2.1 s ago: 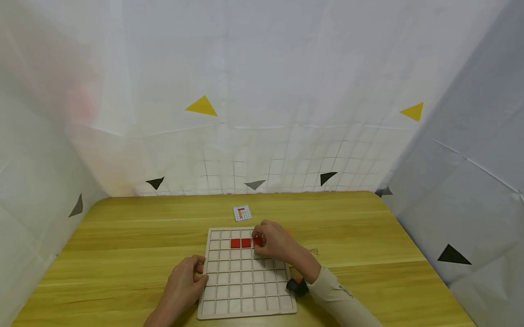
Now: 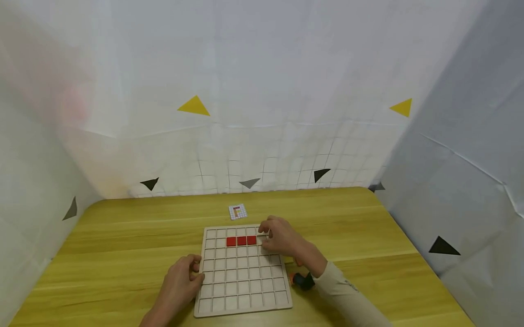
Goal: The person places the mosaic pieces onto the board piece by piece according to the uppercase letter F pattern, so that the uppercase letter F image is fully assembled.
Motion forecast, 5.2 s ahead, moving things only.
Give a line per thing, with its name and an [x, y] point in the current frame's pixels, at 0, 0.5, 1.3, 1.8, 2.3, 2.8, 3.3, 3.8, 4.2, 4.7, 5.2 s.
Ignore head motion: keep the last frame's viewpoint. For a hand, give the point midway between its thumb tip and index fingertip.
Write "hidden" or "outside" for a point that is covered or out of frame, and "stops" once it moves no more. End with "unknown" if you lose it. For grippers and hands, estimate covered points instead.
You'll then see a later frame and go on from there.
right hand: [267, 239] [273, 239] [283, 237] [285, 235] [284, 231] [285, 231] [284, 232] [286, 232] [288, 229] [286, 231] [282, 234]

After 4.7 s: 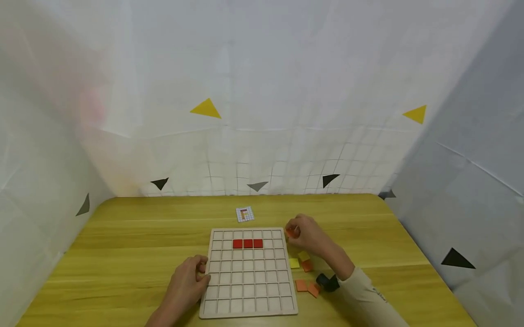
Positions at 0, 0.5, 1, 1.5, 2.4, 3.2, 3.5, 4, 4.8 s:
orange square tile: [291, 233] [288, 235] [284, 236] [280, 238] [273, 242] [268, 245] [265, 245] [263, 247] [257, 249]
right hand: [293, 236] [289, 239] [285, 240] [281, 241] [273, 244] [269, 249] [266, 249] [264, 251] [259, 252]

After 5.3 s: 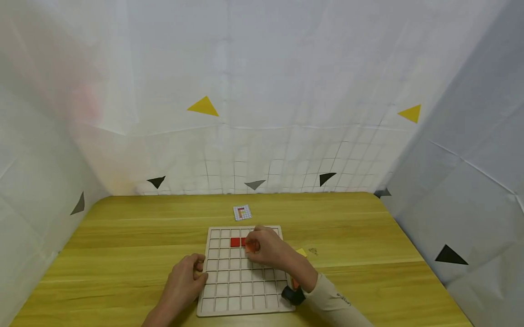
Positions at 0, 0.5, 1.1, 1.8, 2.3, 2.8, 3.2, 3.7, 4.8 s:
orange square tile: [251, 248] [246, 249] [241, 250] [237, 252] stops
right hand: [252, 250] [248, 251] [243, 253] [239, 255] [237, 254] [237, 254] [238, 254] [240, 254] [261, 251]

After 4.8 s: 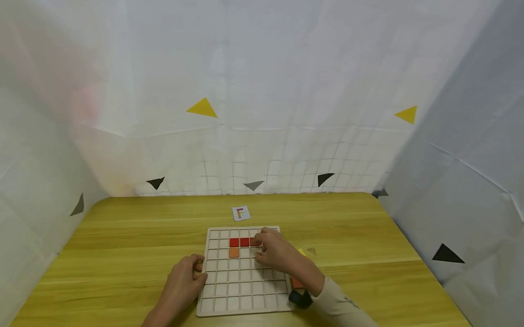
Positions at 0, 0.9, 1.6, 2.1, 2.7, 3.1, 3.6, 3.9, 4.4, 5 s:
right hand: [260, 251] [281, 251] [295, 256] [302, 260] [304, 263] [308, 267] [307, 269] [307, 269] [306, 268] [301, 262]

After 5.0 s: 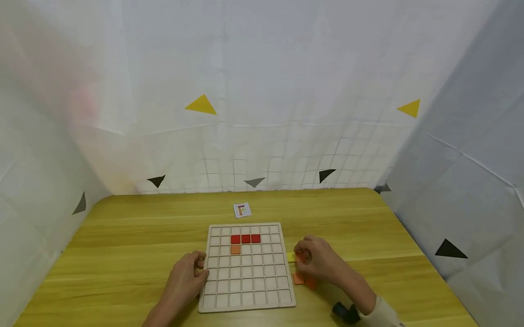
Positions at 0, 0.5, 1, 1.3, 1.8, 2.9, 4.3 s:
orange square tile: [300, 258] [292, 257] [282, 256] [277, 255] [270, 256] [250, 256] [238, 258]
right hand: [302, 258] [293, 257] [284, 256] [278, 257] [272, 257] [252, 258] [238, 259]

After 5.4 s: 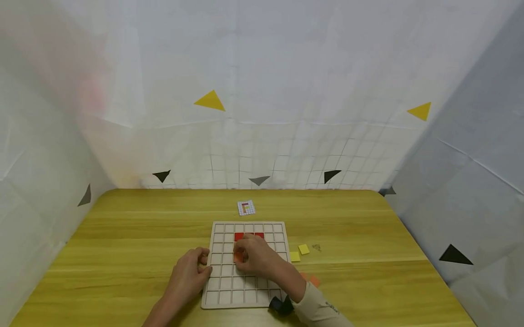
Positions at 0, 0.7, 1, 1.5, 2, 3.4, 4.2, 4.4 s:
right hand: [241, 259] [250, 260] [259, 260] [275, 257] [294, 256] [326, 281] [317, 282] [317, 281]

